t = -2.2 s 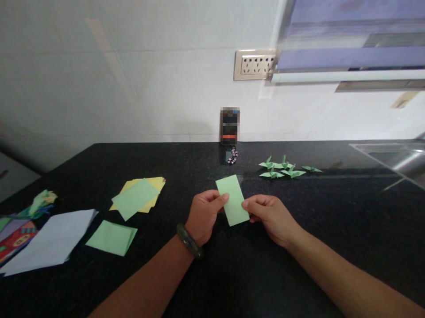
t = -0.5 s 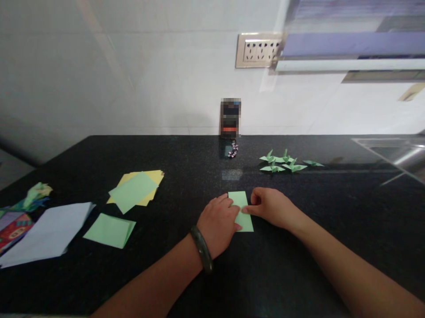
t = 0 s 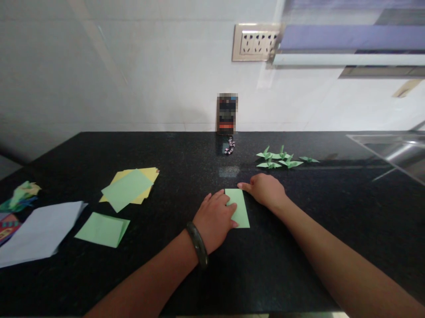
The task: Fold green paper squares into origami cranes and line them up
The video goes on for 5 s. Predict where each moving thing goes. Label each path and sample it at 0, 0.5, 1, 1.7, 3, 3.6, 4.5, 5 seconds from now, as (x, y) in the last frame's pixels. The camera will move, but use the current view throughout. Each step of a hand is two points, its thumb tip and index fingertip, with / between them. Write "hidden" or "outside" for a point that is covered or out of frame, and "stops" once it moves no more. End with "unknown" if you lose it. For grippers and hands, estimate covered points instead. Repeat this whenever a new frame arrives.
light green origami paper: (236, 208) (237, 208) (236, 208) (236, 207) (236, 199) stops
left hand: (237, 225)/(238, 209) (236, 225)/(238, 209) (226, 212)/(235, 205) (228, 227)/(233, 209) (229, 200)/(231, 197) (232, 203)/(231, 192) (231, 203)/(227, 193) (234, 205)/(227, 195)
right hand: (239, 183)/(251, 191) (243, 214)/(259, 211) (254, 218)/(244, 218) (250, 221)/(249, 223) (241, 196)/(248, 207) (241, 193)/(246, 200) (237, 195)/(239, 194) (238, 195)/(238, 198)

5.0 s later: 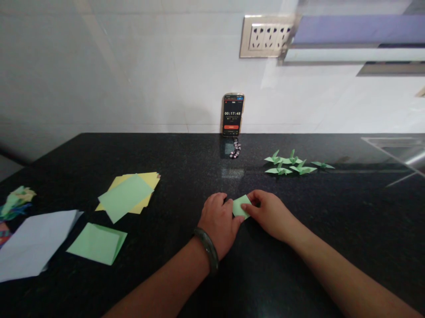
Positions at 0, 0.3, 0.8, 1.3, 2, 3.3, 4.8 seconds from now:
light green origami paper: (241, 207) (240, 206) (237, 208) (242, 209) (251, 216) (252, 218) (246, 217)
left hand: (241, 216)/(234, 203) (244, 214)/(237, 199) (252, 223)/(222, 179) (238, 201)/(236, 202) (251, 209)/(255, 200) (251, 209)/(254, 205) (239, 204)/(243, 208)
right hand: (246, 204)/(246, 207) (248, 203)/(247, 208) (247, 212)/(245, 218) (255, 207)/(249, 206) (252, 201)/(252, 205) (253, 205)/(254, 202) (250, 209)/(251, 215)

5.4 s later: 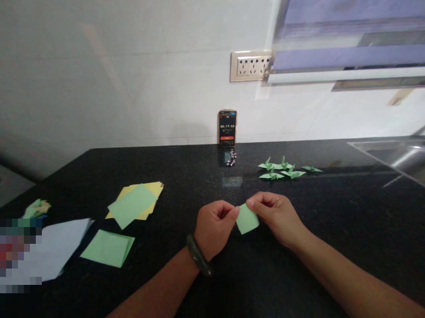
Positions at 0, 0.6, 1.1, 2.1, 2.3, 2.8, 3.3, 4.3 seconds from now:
light green origami paper: (246, 218) (242, 224) (238, 218) (231, 215) (225, 211) (239, 222) (241, 204) (243, 225)
left hand: (240, 208)/(239, 218) (239, 211)/(243, 219) (237, 208)/(239, 215) (227, 198)/(227, 205) (220, 192)/(220, 199) (239, 208)/(238, 216) (224, 192)/(229, 203) (235, 205)/(240, 208)
right hand: (247, 201)/(249, 208) (242, 207)/(243, 216) (243, 210)/(245, 218) (241, 215)/(247, 225) (244, 203)/(248, 214) (239, 210)/(249, 223) (248, 197)/(252, 211) (242, 210)/(247, 226)

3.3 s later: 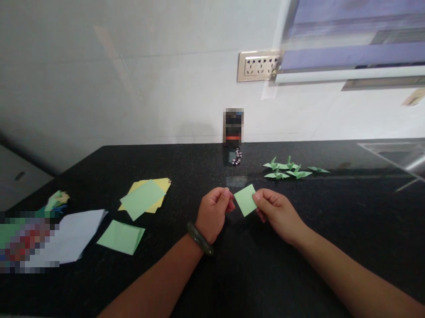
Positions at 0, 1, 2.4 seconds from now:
light green origami paper: (246, 201) (247, 220) (241, 209)
left hand: (230, 188)/(234, 199) (240, 201)/(245, 204) (240, 200)/(237, 205)
right hand: (253, 193)/(257, 208) (248, 206)/(252, 222) (248, 204)/(248, 208)

